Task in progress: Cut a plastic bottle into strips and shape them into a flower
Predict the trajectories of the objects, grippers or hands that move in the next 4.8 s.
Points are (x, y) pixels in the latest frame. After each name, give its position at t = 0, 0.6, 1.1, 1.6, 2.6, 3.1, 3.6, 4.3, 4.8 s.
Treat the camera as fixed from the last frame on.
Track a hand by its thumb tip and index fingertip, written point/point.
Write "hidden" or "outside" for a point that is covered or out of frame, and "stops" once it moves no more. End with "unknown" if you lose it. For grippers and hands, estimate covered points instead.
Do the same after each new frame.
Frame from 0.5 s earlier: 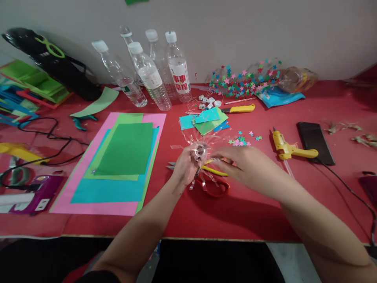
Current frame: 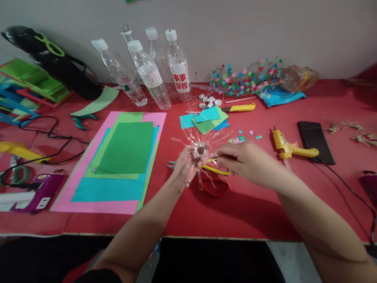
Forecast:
left hand: (198, 146)/(203, 147) (201, 149)/(206, 148) (205, 150)/(202, 150) (205, 148)/(203, 153) (204, 146)/(203, 147) (200, 143)/(200, 149) unknown
right hand: (217, 158)/(216, 166) (207, 164)/(207, 164) (206, 161)/(206, 162) (210, 160)/(208, 158) (206, 159)/(202, 165) (210, 158)/(206, 157) (228, 150)/(222, 152) (233, 148)/(229, 149) (217, 157)/(215, 157)

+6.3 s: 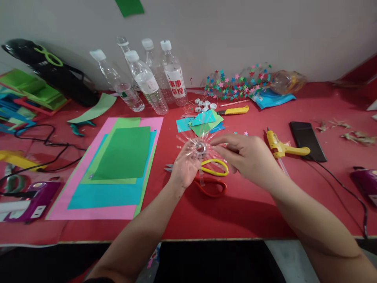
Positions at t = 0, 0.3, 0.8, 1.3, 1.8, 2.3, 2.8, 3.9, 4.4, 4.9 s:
clear plastic bottle top cut into radiating strips: (200, 149) (201, 148) (202, 148) (202, 150) (200, 148) (202, 150) (208, 157) (201, 153) (199, 147) (196, 149)
left hand: (197, 149)/(196, 143) (198, 150)/(197, 142) (199, 149)/(200, 143) (201, 151)/(201, 144) (197, 148)/(198, 144) (198, 148)/(202, 144) (206, 154)/(207, 150) (201, 144)/(204, 152) (198, 146)/(198, 153) (196, 145)/(198, 146)
right hand: (215, 148)/(208, 148) (231, 140)/(225, 136) (210, 152)/(210, 152) (205, 156)/(209, 162) (219, 147)/(216, 146) (220, 154)/(217, 151) (219, 145)/(218, 154) (220, 147)/(212, 137) (220, 146)/(218, 149) (214, 164)/(216, 166)

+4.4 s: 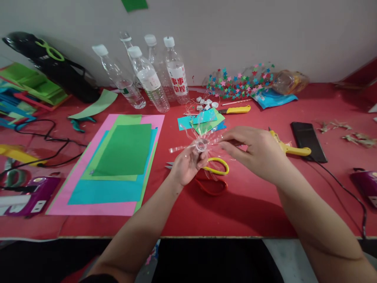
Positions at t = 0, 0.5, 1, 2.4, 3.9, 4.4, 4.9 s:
clear plastic bottle top cut into radiating strips: (200, 145) (197, 147) hidden (200, 153) (198, 150) (199, 150) (200, 153)
right hand: (222, 144)/(220, 147) (216, 161)/(217, 164) (212, 159)/(211, 162) (205, 152)/(205, 157) (222, 154)/(218, 148) (223, 152)/(219, 151) (215, 157)/(216, 159)

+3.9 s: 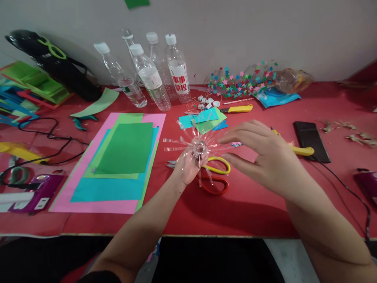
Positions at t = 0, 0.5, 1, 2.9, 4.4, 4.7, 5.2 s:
left hand: (203, 143)/(202, 147) (202, 142)/(200, 151) (203, 142)/(198, 154) (206, 146)/(201, 155) (201, 139)/(198, 153) stops
right hand: (224, 153)/(220, 146) (226, 151)/(221, 150) (217, 156)/(218, 158) (206, 155)/(206, 161) (210, 158)/(209, 158) (214, 164)/(214, 161) (205, 157)/(208, 159)

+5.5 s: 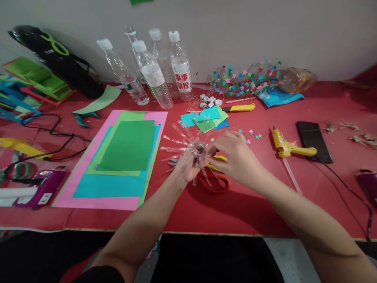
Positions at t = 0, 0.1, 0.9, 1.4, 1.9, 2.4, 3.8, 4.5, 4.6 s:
right hand: (207, 156)/(209, 158) (210, 155)/(209, 160) (205, 152)/(207, 158) (206, 155)/(209, 162) (206, 154)/(207, 160) (227, 151)/(223, 147) (211, 159)/(211, 161) (205, 155)/(206, 158) (206, 153)/(207, 157)

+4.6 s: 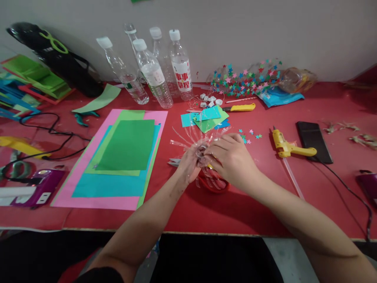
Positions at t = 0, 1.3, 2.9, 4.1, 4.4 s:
right hand: (207, 153)/(207, 157) (234, 142)/(229, 145) (207, 158)/(207, 160) (204, 156)/(204, 159) (203, 159)/(205, 166)

